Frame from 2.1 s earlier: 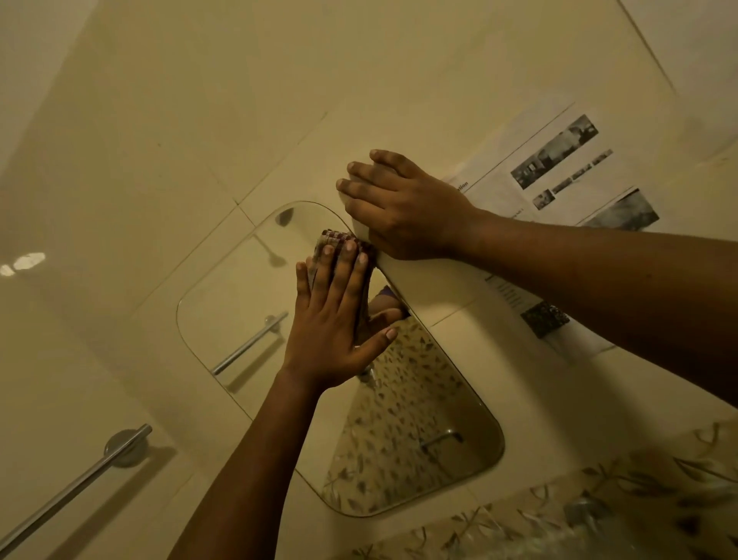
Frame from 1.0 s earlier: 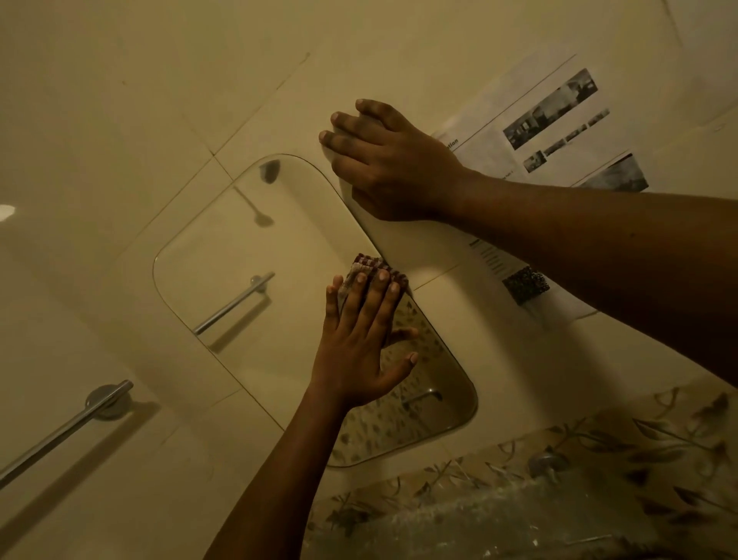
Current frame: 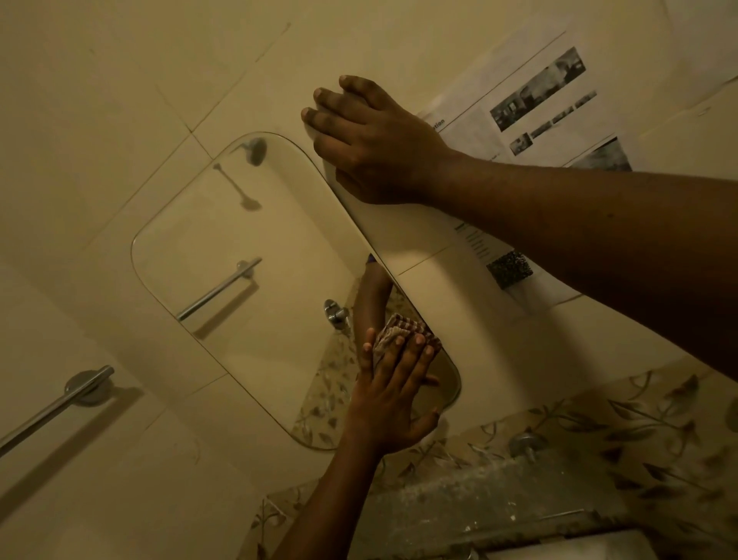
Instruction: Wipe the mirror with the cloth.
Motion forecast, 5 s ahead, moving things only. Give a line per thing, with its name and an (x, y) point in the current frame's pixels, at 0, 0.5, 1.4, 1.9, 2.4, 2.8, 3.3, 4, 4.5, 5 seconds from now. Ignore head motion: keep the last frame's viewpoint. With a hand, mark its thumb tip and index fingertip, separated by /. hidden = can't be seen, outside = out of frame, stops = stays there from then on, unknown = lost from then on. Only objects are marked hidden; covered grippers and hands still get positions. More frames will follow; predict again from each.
maroon and white checked cloth: (402, 338) (423, 364) (429, 379) (422, 378) (360, 406) (315, 424) (303, 400) (204, 276) (183, 210) (219, 201)
left hand: (436, 403)/(420, 342) (449, 427)/(440, 369) (469, 435)/(447, 380) (480, 411)/(428, 373) (403, 420)/(358, 398) (326, 418)/(287, 426) (263, 394)/(263, 422) (152, 229)/(138, 276) (214, 199)/(150, 198) (278, 256)/(217, 194)
right hand: (336, 146)/(322, 120) (336, 147)/(324, 122) (322, 153)/(319, 121) (317, 184)/(320, 121) stops

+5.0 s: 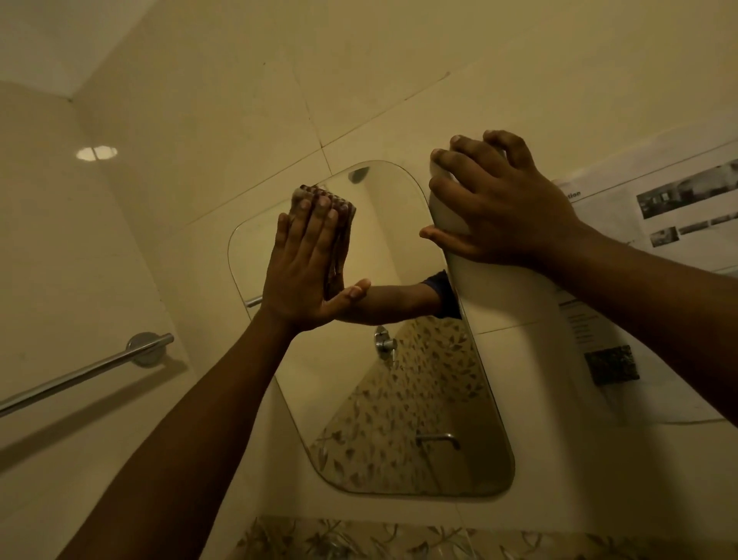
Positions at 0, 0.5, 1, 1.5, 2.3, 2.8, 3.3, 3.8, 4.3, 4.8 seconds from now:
maroon and white checked cloth: (324, 212) (350, 241) (363, 281) (375, 304) (383, 338) (390, 359) (401, 390) (410, 416) (410, 428) (422, 454)
left hand: (360, 278)/(325, 207) (357, 315)/(357, 246) (361, 353)/(374, 291) (371, 376)/(388, 315) (377, 408)/(398, 350) (385, 430)/(408, 374) (394, 459)/(418, 404) (409, 482)/(428, 426) (444, 491)/(420, 429) (465, 457)/(405, 436)

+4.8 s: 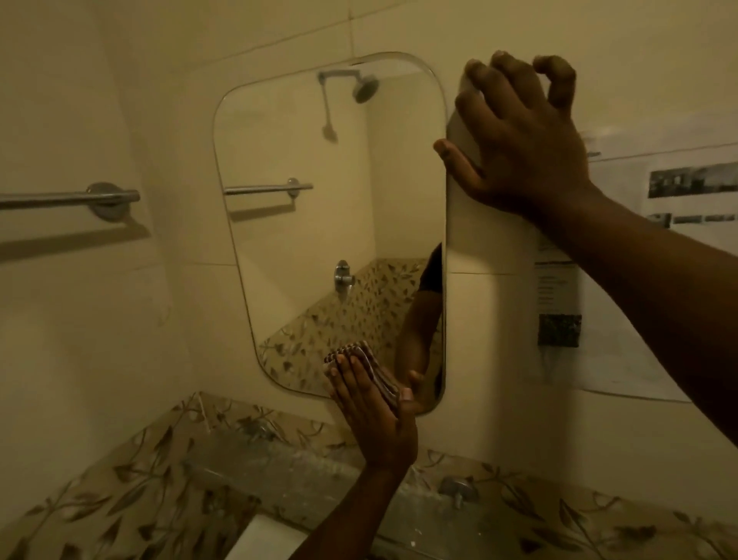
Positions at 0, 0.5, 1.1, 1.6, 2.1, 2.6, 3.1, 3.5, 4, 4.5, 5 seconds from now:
maroon and white checked cloth: (364, 369) (383, 355) (390, 234) (408, 125) (408, 103) (328, 89) (278, 120) (262, 139) (250, 181) (256, 226) (268, 284)
left hand: (402, 381)/(353, 351) (391, 334)/(345, 365) (398, 201)/(344, 241) (472, 176)/(423, 111) (419, 179)/(419, 100) (355, 137)/(327, 66) (302, 152)/(268, 95) (289, 159)/(249, 114) (277, 202)/(240, 161) (281, 250)/(244, 206) (294, 305)/(257, 262)

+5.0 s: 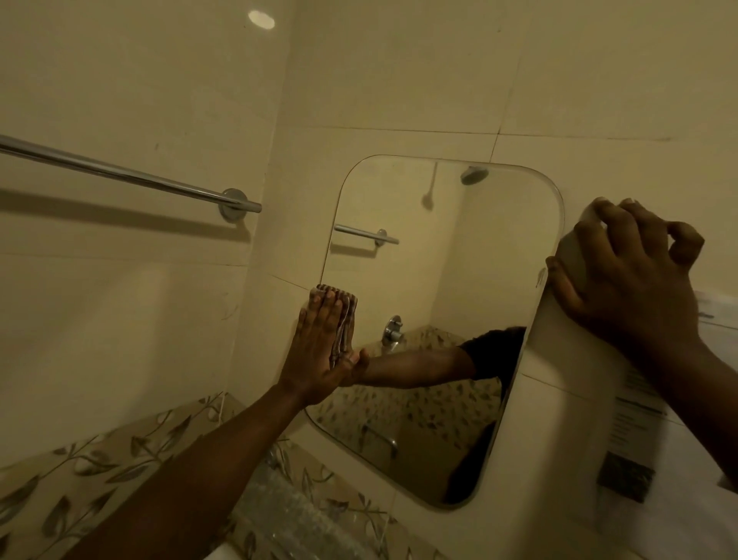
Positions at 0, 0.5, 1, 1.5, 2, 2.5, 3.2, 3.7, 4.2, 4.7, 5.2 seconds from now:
maroon and white checked cloth: (337, 320) (328, 364) (362, 370) (456, 427) (492, 387) (425, 314) (344, 302) (405, 272) (492, 289) (522, 315) (540, 254)
left hand: (353, 347)/(335, 297) (348, 395)/(326, 345) (394, 418)/(364, 358) (492, 518)/(464, 430) (518, 461)/(506, 390) (444, 358)/(429, 302) (349, 274)/(314, 269) (432, 272)/(383, 240) (515, 355)/(505, 281) (490, 381)/(536, 330) (509, 322)/(549, 272)
right hand: (559, 258)/(601, 218) (560, 257)/(602, 217) (560, 257)/(600, 220) (562, 258)/(600, 223) (563, 258)/(598, 226) (562, 258)/(599, 231) (560, 258)/(596, 231) (561, 259)/(594, 234) (580, 249)/(595, 235) (587, 253)/(596, 235) (586, 254)/(597, 228)

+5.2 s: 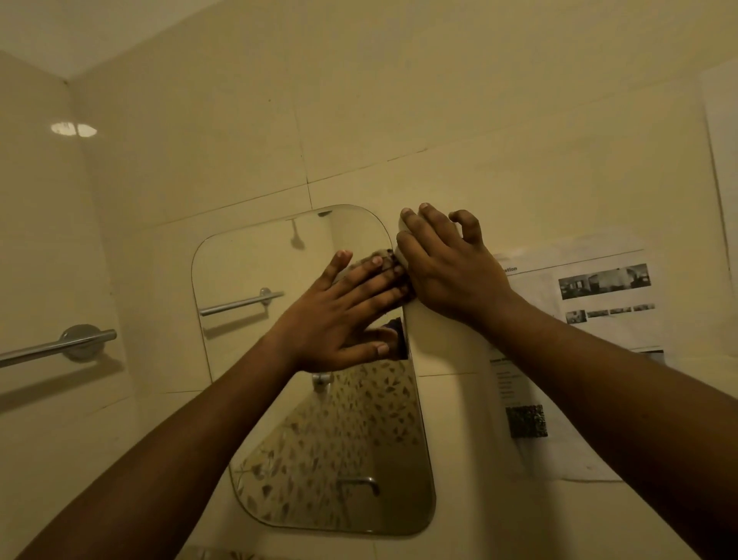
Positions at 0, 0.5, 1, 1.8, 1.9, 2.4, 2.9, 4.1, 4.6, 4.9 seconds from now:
maroon and white checked cloth: (384, 270) (363, 225) (299, 240) (237, 281) (235, 288) (234, 345) (260, 424) (390, 509) (416, 557) outside
left hand: (386, 339)/(399, 281) (382, 267)/(376, 214) (320, 262)/(298, 217) (264, 292)/(227, 257) (262, 299)/(223, 264) (251, 351)/(213, 322) (274, 415)/(236, 396) (384, 505)/(340, 493) unknown
right hand: (418, 256)/(416, 231) (394, 271)/(406, 219) (393, 272)/(405, 222) (388, 272)/(389, 209) stops

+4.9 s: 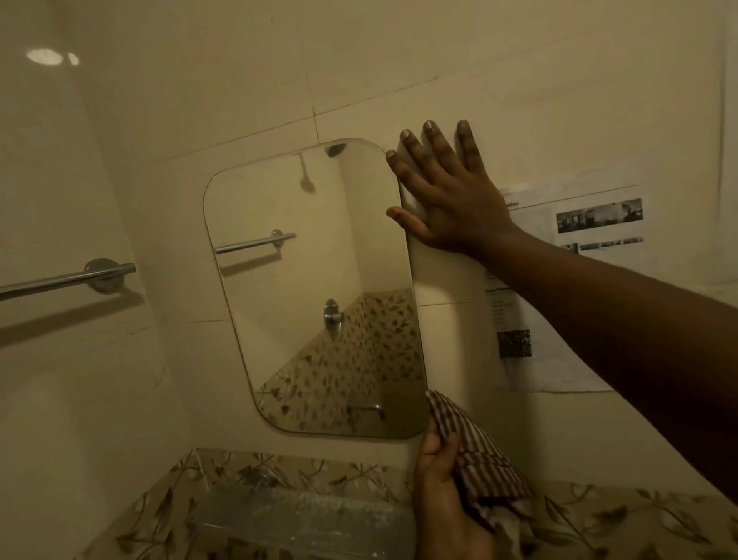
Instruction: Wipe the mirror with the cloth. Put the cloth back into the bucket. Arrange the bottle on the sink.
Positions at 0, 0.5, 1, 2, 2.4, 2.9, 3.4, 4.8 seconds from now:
maroon and white checked cloth: (431, 476) (481, 546) outside outside outside outside outside hidden
right hand: (394, 206)/(398, 145) (460, 208)/(474, 154) outside outside outside outside outside outside

